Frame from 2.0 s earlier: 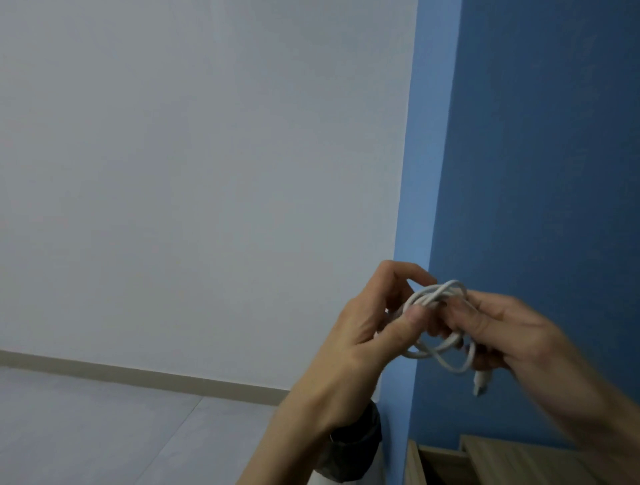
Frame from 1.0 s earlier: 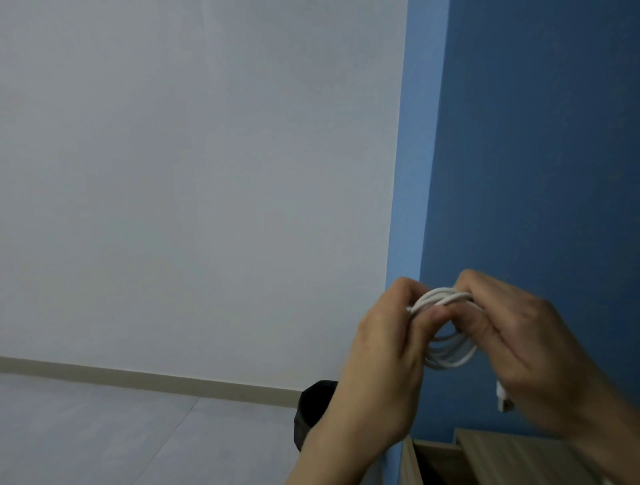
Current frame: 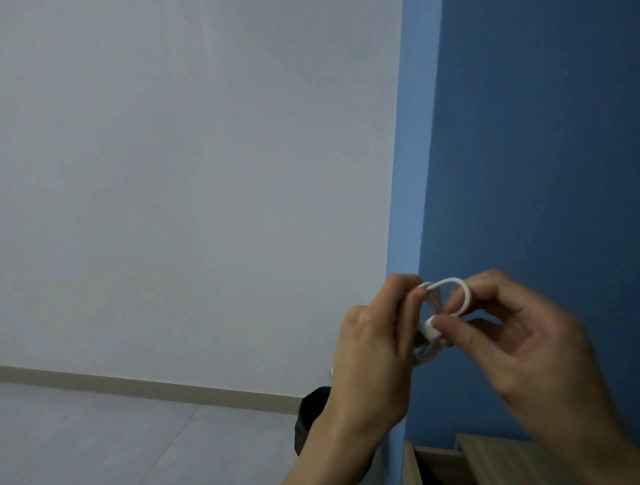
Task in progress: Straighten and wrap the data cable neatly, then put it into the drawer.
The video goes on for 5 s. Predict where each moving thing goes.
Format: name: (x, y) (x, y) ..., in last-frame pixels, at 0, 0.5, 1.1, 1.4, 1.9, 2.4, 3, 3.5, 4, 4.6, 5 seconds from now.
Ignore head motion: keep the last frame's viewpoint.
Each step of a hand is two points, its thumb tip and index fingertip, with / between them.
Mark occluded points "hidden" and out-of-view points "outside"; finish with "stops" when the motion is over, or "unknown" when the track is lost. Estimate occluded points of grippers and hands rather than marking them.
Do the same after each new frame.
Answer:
white data cable: (432, 315) (416, 313) (373, 318) (393, 317) (398, 311) (406, 313) (404, 308) (402, 326) (405, 347) (435, 327) (427, 330)
left hand: (430, 289)/(435, 299) (407, 280)/(421, 283) (374, 290)/(378, 301) (394, 293)/(390, 302) (389, 292)/(404, 293) (392, 292)/(394, 309) (432, 297)/(402, 314) (397, 293)/(393, 324) (402, 309)/(387, 345) (381, 306)/(380, 324) (402, 343)/(424, 335)
right hand: (432, 326)/(447, 317) (426, 335)/(413, 333) (503, 382)/(452, 363) (438, 366)/(408, 336) (396, 309)/(415, 319) (389, 316)/(400, 296) (455, 293)/(406, 278) (451, 354)/(417, 321) (455, 346)/(444, 347) (475, 313)/(436, 324) (431, 318)/(429, 348)

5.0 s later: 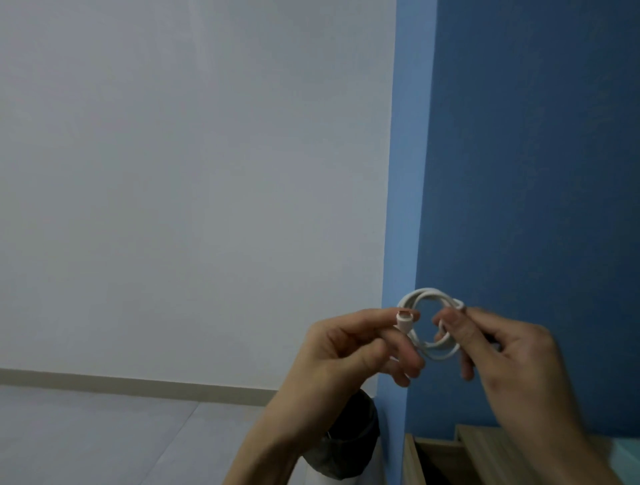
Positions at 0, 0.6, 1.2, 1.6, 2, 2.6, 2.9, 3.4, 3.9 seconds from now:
white data cable: (429, 323) (421, 340) (426, 332) (417, 348) (411, 395) (422, 377) (416, 381) (437, 366) (463, 399)
left hand: (404, 338)/(426, 329) (415, 326)/(405, 313) (384, 333)/(412, 332) (355, 336)/(381, 327) (430, 353)/(418, 369) (412, 345)/(400, 381) (414, 355)/(393, 379) (429, 344)/(439, 348) (463, 394)/(476, 391)
right hand: (434, 311)/(432, 342) (447, 330)/(416, 341) (481, 320)/(429, 319) (454, 337)/(429, 352) (427, 383)/(403, 360) (437, 352)/(450, 349) (435, 386)/(435, 380) (477, 389)/(436, 343) (487, 394)/(466, 388)

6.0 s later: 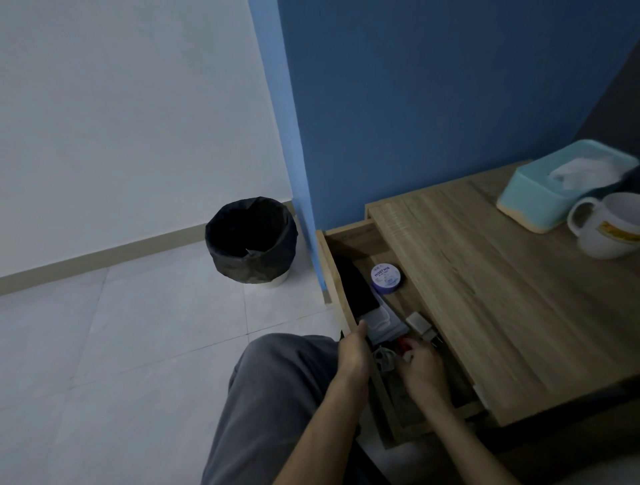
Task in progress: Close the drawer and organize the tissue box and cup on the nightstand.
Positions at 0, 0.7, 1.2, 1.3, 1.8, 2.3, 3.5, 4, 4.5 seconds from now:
wooden nightstand drawer: (385, 325) (423, 321) (437, 321) (438, 320) hidden hidden hidden hidden hidden
light blue tissue box: (562, 186) (562, 186) (562, 186) (562, 186) (562, 186) (579, 182) (558, 177) (567, 170) (562, 167)
white mug with yellow label: (613, 226) (613, 226) (613, 226) (613, 226) (613, 226) (613, 226) outside outside outside
left hand: (368, 325)/(376, 332) (408, 310)/(422, 314) (432, 292)/(442, 304) (435, 291)/(444, 305) (498, 280)/(470, 251) (541, 200)/(566, 165) (551, 204)/(581, 166) (587, 202)/(603, 163) (593, 196)/(605, 158)
right hand: (396, 354)/(398, 341) (502, 311)/(506, 300) (492, 316)/(505, 301) (492, 315)/(506, 300) (492, 332)/(498, 310) (571, 249)/outside (603, 248)/outside (608, 234)/outside (610, 234)/outside

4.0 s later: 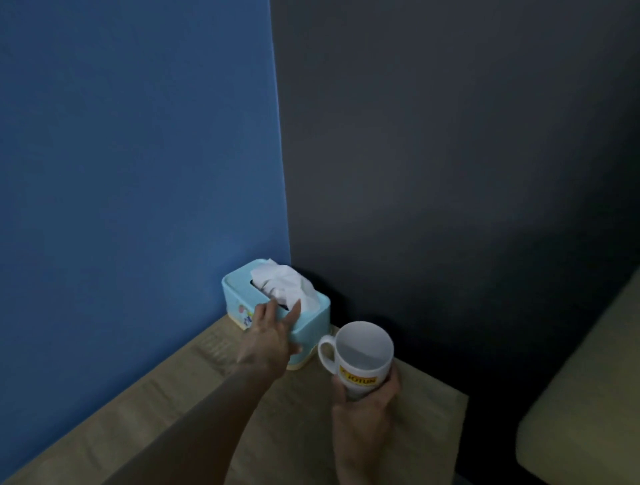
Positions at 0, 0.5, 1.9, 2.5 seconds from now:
white mug with yellow label: (362, 358) (357, 348) (349, 340) (349, 340)
left hand: (303, 341)/(298, 294) (306, 331)/(299, 289) (278, 473)/(272, 434) outside
right hand: (328, 378)/(392, 360) (332, 372)/(379, 343) (311, 452)/(359, 408) outside

